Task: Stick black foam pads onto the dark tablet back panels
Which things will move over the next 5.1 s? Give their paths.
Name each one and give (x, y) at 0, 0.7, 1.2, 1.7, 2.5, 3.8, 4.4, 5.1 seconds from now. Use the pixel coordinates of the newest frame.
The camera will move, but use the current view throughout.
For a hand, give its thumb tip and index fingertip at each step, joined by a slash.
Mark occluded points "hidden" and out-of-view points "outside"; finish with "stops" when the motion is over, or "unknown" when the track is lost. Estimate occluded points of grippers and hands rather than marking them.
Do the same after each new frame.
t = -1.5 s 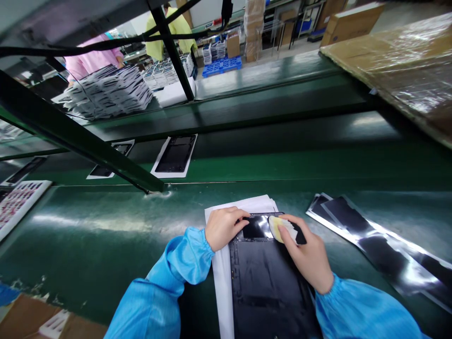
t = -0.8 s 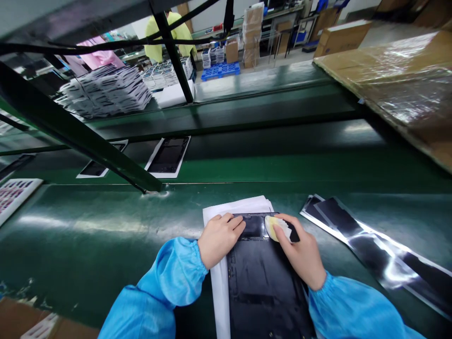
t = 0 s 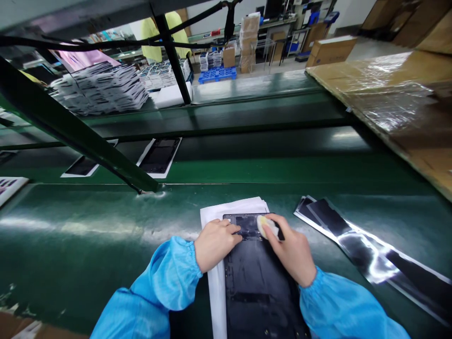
yellow-white scraper with black grip: (268, 227) (272, 232) (277, 227) (291, 219) (279, 229) (307, 230) (323, 238) (289, 231)
dark tablet back panel on white sheet: (261, 281) (261, 281) (261, 281) (261, 281) (251, 265) (263, 238) (286, 143) (283, 150)
black foam pad: (247, 225) (247, 225) (247, 225) (247, 225) (239, 219) (265, 194) (297, 113) (281, 136)
left hand: (235, 240)/(238, 240) (235, 241)/(237, 241) (236, 238)/(237, 241) (246, 218)/(243, 217) (230, 208)/(231, 209) (222, 195)/(223, 181) (308, 126)/(306, 124) (327, 170)/(326, 163)
right hand: (265, 225)/(263, 218) (272, 230)/(269, 224) (272, 225)/(271, 218) (289, 213)/(287, 214) (279, 222)/(274, 215) (313, 222)/(296, 213) (330, 237)/(317, 229) (289, 227)/(278, 220)

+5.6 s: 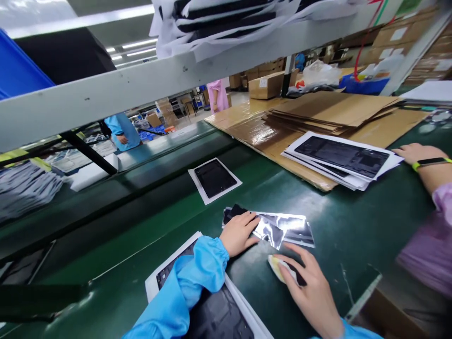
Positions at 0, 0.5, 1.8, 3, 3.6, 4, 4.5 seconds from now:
yellow-white scraper with black grip: (284, 270) (267, 269) hidden hidden (211, 245) (198, 250) (198, 251)
black foam pad: (242, 216) (249, 218) (227, 264) (181, 257) (189, 262) (186, 265) (186, 266)
left hand: (259, 240)/(262, 220) (273, 251)/(266, 221) (217, 276)/(221, 245) (161, 263)/(161, 256) (171, 264)/(177, 261) stops
right hand: (279, 264)/(271, 258) (263, 263)/(259, 260) unknown

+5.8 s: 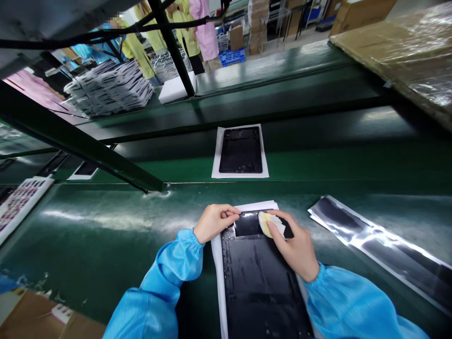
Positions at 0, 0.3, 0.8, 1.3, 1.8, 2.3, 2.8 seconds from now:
left hand: (237, 216)/(240, 215) (237, 217)/(241, 216) (237, 216)/(240, 215) (238, 220)/(241, 215) (238, 220)/(240, 214) (239, 221)/(241, 212) (234, 233)/(238, 220)

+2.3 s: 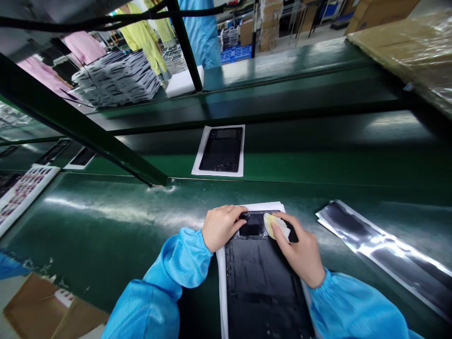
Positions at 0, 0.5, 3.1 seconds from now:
dark tablet back panel on white sheet: (266, 281) (266, 281) (257, 233)
left hand: (243, 221)/(246, 211) (238, 232)/(243, 220) (255, 208)/(253, 203)

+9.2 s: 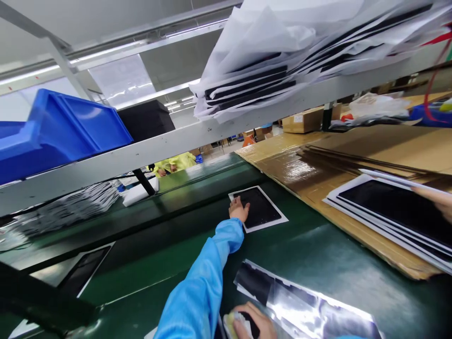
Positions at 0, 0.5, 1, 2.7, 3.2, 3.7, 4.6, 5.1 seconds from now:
yellow-white scraper with black grip: hidden outside outside hidden hidden hidden (225, 317) (205, 322)
dark tablet back panel on white sheet: (257, 207) (230, 219) stops
black foam pad: (251, 196) (222, 207) stops
black foam pad: (254, 282) (259, 290) (261, 285) outside outside outside (182, 335) outside
left hand: (249, 204)/(243, 198) (266, 317)/(271, 274) (261, 309)/(260, 275) outside/(231, 320) outside/(193, 331) outside (168, 326)/(173, 325) (171, 332)/(178, 332)

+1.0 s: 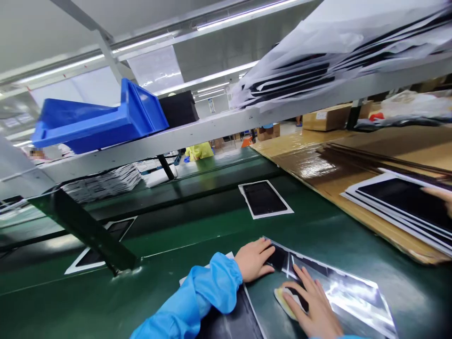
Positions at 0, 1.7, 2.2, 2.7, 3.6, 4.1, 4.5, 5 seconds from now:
yellow-white scraper with black grip: (288, 300) hidden hidden hidden (247, 272) (230, 274) (229, 277) (228, 278)
black foam pad: (277, 256) (252, 284) (225, 286) (216, 287) (210, 282) (210, 285) stops
left hand: (276, 273)/(276, 249) (247, 285)/(256, 270) (219, 291)/(223, 276) (208, 284)/(213, 284) (199, 274)/(202, 275) (201, 279)/(205, 281) stops

